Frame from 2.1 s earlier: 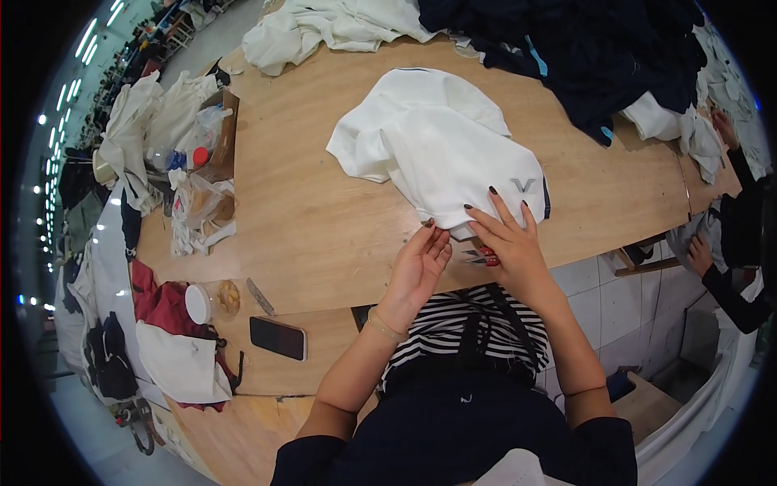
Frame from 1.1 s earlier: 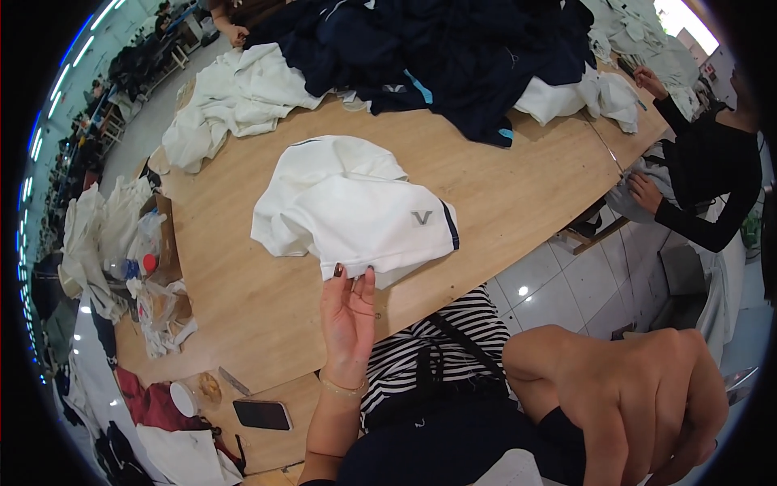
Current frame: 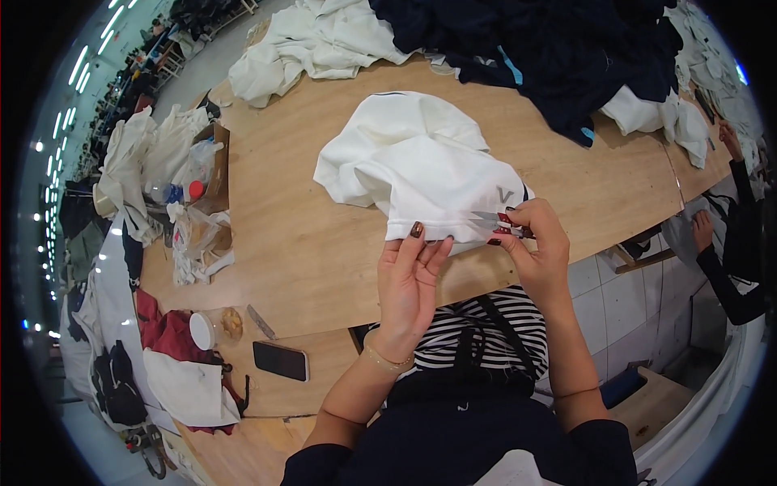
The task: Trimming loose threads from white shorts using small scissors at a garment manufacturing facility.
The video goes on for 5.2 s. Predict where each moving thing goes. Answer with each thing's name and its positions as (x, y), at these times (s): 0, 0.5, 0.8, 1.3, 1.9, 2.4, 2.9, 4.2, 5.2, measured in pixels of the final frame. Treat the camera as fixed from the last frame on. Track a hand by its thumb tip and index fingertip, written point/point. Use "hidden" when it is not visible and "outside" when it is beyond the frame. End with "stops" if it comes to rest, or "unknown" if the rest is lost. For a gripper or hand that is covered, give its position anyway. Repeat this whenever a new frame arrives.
white shorts with navy stripe: (419, 168) (417, 164) (418, 163) (415, 165) (418, 166) (420, 162) (451, 162) (419, 171) (427, 169)
small red-handled thread scissors: (500, 224) (475, 226) (483, 229) (536, 197) (489, 237) (512, 217) (469, 199) (494, 154) (515, 102)
left hand: (414, 234)/(417, 217) (423, 231)/(426, 211) (420, 234)/(428, 213) (423, 230)/(426, 209) (425, 232)/(432, 213) (442, 235)/(439, 212) (391, 243)/(398, 241) (422, 196)/(441, 202) (431, 192)/(433, 186)
right hand: (495, 235)/(509, 219) (473, 237)/(491, 222) (463, 235)/(469, 212) (526, 202)/(537, 188) (480, 248)/(497, 233) (489, 234)/(508, 208) (475, 207)/(472, 189) (467, 172)/(457, 147) (510, 119)/(505, 129)

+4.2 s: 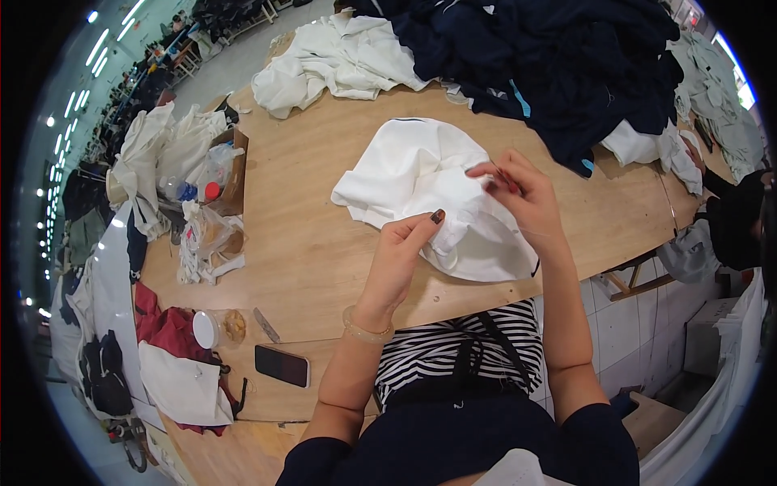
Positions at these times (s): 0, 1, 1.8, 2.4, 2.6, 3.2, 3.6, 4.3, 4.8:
small red-handled thread scissors: (505, 181) (526, 135) (485, 206) (485, 207) (501, 193) (507, 196) (538, 160) (563, 162) (518, 196)
left hand: (439, 214)/(454, 221) (447, 211)/(449, 206) (447, 203)/(454, 199) (447, 202)/(453, 199) (443, 198)/(448, 196) (425, 211)/(429, 197) (454, 232)/(461, 227) (425, 218)/(440, 215) (448, 218)/(464, 223)
right hand: (480, 196)/(472, 173) (521, 150)/(515, 159) (493, 215)/(496, 200) (489, 216)/(493, 199) (492, 208)/(492, 189) (489, 204)/(483, 204) (508, 171)/(500, 170) (543, 157)/(537, 161) (493, 202)/(497, 194)

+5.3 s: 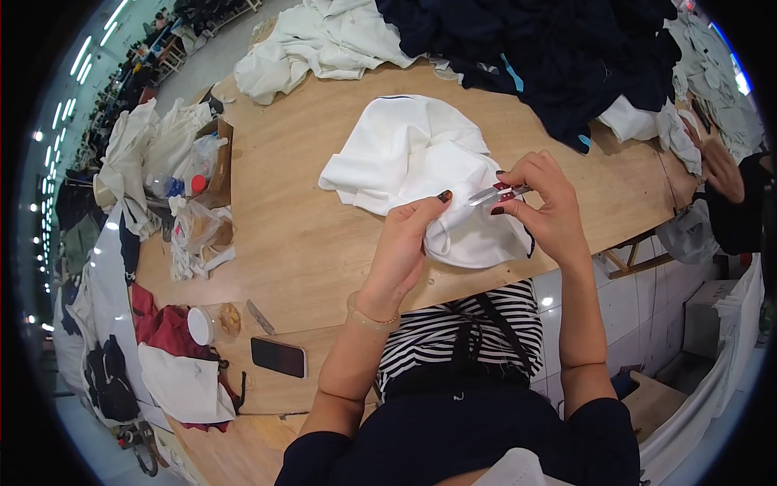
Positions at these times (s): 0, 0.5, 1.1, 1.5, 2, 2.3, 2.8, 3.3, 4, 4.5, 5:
white shorts with navy stripe: (427, 174) (426, 173) (424, 174) (421, 169) (422, 165) (423, 166) (428, 184) (433, 183) (470, 154) (473, 168) (465, 174)
small red-handled thread scissors: (498, 193) (490, 198) (485, 200) (512, 181) (521, 190) (506, 197) (573, 197) (567, 225) (635, 122) (630, 138) (571, 166)
left hand: (443, 198)/(458, 200) (437, 194)/(455, 194) (436, 193)/(454, 193) (440, 195)/(453, 186) (452, 198)/(435, 168) (451, 199)/(439, 168) (351, 197)/(345, 167) (500, 261)/(513, 231) (323, 88)/(333, 85) (318, 141)/(328, 140) (388, 203)/(390, 199)
right hand: (497, 206)/(508, 185) (490, 212)/(499, 189) (483, 214)/(492, 189) (478, 193)/(491, 163) (505, 192)/(518, 181) (494, 207)/(515, 195) (554, 184)/(556, 195) (543, 214)/(541, 224) (605, 106)/(604, 113) (608, 132)/(605, 122) (551, 160)/(547, 144)

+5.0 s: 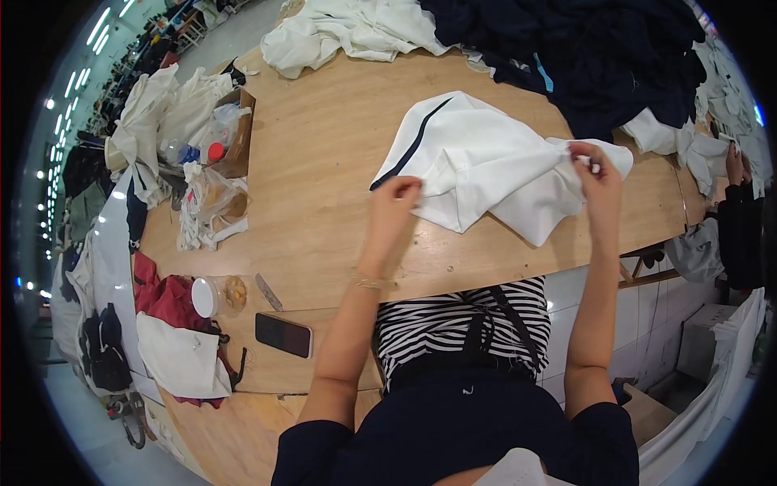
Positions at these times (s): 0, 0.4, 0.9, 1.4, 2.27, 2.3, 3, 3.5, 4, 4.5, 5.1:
white shorts with navy stripe: (492, 164) (496, 158) (502, 159) (508, 160) (506, 157) (506, 157) (505, 155) (512, 156) (503, 162) (511, 168) (513, 163)
small red-handled thread scissors: (595, 168) (550, 187) (558, 199) (520, 227) (544, 199) (541, 199) (529, 200) (552, 191) (575, 179) (610, 180) (510, 231)
left hand: (411, 185)/(413, 182) (460, 171)/(468, 175) (485, 196)/(482, 194) (478, 191)/(475, 187) (478, 188)/(475, 185) (478, 188)/(475, 185) (481, 189)/(479, 186) (477, 185)/(498, 172) (429, 160)/(430, 132) (402, 168)/(409, 169) (469, 195)/(472, 201)
right hand: (576, 159)/(574, 144) (528, 198)/(535, 186) (530, 197)/(532, 190) (509, 232)/(513, 240) (536, 211)/(548, 186) (535, 211)/(547, 187) (528, 206)/(539, 187) (538, 189)/(538, 184) (559, 185)/(546, 178) (582, 176)/(581, 173) (514, 234)/(505, 213)

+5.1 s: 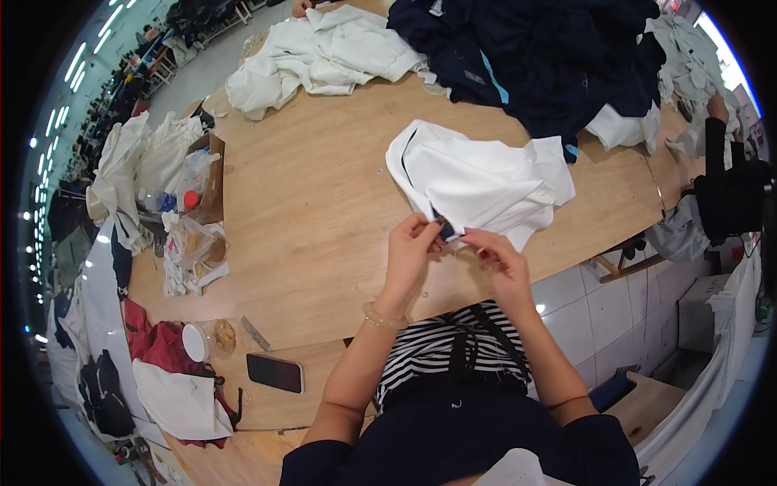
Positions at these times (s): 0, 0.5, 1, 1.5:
white shorts with navy stripe: (480, 185) (558, 186) (554, 67) (433, 216)
small red-handled thread scissors: (483, 253) (593, 83) (605, 143) (608, 174)
left hand: (440, 221)/(443, 226) (429, 168)/(415, 147) (395, 136)/(431, 126) (303, 233)/(293, 201)
right hand: (487, 255)/(476, 236) (544, 67)/(524, 61) unknown

